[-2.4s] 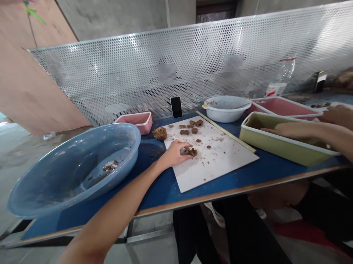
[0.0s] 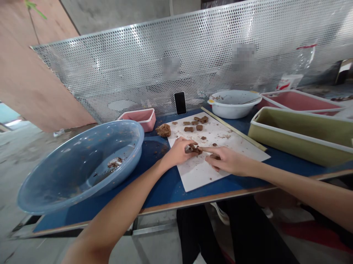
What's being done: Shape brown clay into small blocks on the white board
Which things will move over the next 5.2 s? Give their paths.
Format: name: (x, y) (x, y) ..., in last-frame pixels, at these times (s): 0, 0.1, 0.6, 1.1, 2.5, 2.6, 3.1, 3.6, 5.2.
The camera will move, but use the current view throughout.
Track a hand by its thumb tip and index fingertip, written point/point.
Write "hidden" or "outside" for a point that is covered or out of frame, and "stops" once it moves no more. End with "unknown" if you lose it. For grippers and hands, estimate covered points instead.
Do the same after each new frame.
handful of brown clay: (215, 158) (215, 158) (223, 172) hidden hidden hidden hidden hidden hidden
left hand: (199, 154)/(199, 148) (199, 154)/(199, 147) (199, 149)/(197, 144) (199, 150)/(198, 145) (199, 150)/(197, 145) (199, 150)/(197, 145) (198, 147)/(197, 145) (186, 140)/(190, 138) (185, 143)/(190, 143)
right hand: (204, 159)/(197, 151) (204, 160)/(197, 152) (204, 163)/(198, 162) (215, 151)/(200, 155) (212, 152)/(200, 156) (213, 152)/(201, 156) (218, 152)/(205, 158) (199, 157)/(207, 151) unknown

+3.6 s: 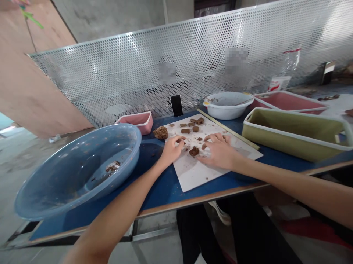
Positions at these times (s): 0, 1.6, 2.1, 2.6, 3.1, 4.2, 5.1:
small brown clay bit: (179, 142) (180, 144) (174, 140) (172, 140) (174, 141) (165, 137) (181, 132)
left hand: (182, 142)/(187, 140) (182, 144)/(186, 144) (177, 141)/(180, 141) (175, 140)/(178, 140) (176, 141)/(180, 141) (167, 137)/(170, 135) (186, 131)/(186, 130)

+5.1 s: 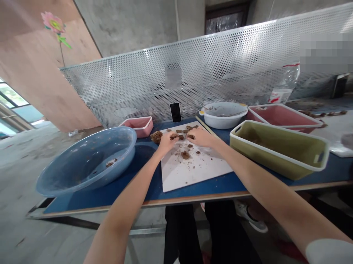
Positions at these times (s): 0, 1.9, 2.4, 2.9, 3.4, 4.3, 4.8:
brown clay piece: hidden hidden (206, 125) (194, 140) stops
left hand: (178, 138)/(179, 136) (170, 139)/(175, 135) (171, 139)/(177, 136) (172, 140)/(177, 136) (173, 140)/(179, 137) (173, 139)/(180, 136) (173, 145)/(180, 143)
right hand: (187, 139)/(188, 141) (252, 138)/(250, 138) (201, 131)/(201, 129) (189, 143)/(189, 145) (189, 145)/(190, 145) (190, 147)/(191, 149) (189, 144)/(191, 148)

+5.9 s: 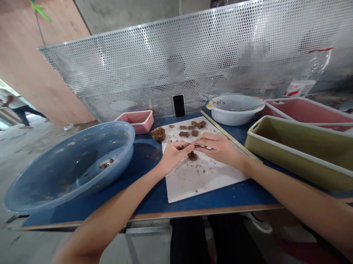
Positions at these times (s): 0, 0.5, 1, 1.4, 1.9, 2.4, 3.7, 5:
brown clay piece: (202, 145) (201, 144) (202, 143) (205, 141) (203, 141) (207, 138) (204, 141) (203, 140)
small brown clay bit: (181, 148) (181, 148) (179, 145) (175, 138) (174, 139) (174, 140) stops
left hand: (197, 146)/(194, 153) (197, 145)/(193, 153) (192, 142)/(190, 147) (174, 130)/(175, 142) (176, 132)/(176, 142) (178, 133)/(177, 143) (178, 136)/(179, 143) (178, 136)/(178, 144)
right hand: (197, 148)/(191, 148) (197, 149)/(191, 151) (197, 144)/(194, 144) (197, 140)/(203, 147) (196, 143)/(195, 142) (201, 138)/(195, 133) (198, 139)/(199, 146) (196, 143)/(195, 143)

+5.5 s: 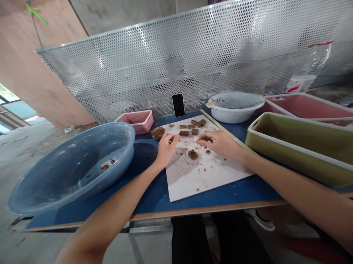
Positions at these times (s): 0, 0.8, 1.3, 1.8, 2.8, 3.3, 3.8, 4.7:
small brown clay bit: (172, 140) (172, 141) (172, 141) (172, 140) (177, 143) (178, 144) hidden hidden
left hand: (178, 135)/(178, 144) (179, 136)/(179, 143) (179, 136)/(179, 143) (179, 136)/(180, 143) (179, 144)/(180, 144) (181, 145)/(183, 145) (185, 152)/(188, 149) (195, 161)/(191, 150)

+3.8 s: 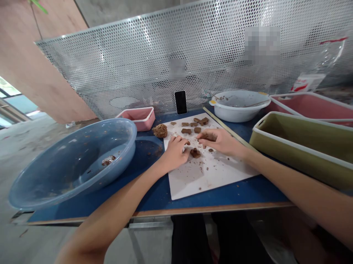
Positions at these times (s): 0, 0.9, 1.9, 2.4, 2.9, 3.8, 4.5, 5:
left hand: (187, 150)/(190, 147) (197, 159)/(193, 148) (199, 161)/(193, 148) (197, 160)/(192, 147) (198, 159)/(192, 144) stops
right hand: (199, 141)/(197, 141) (198, 144)/(196, 145) (202, 152)/(197, 156) (200, 153)/(196, 155) stops

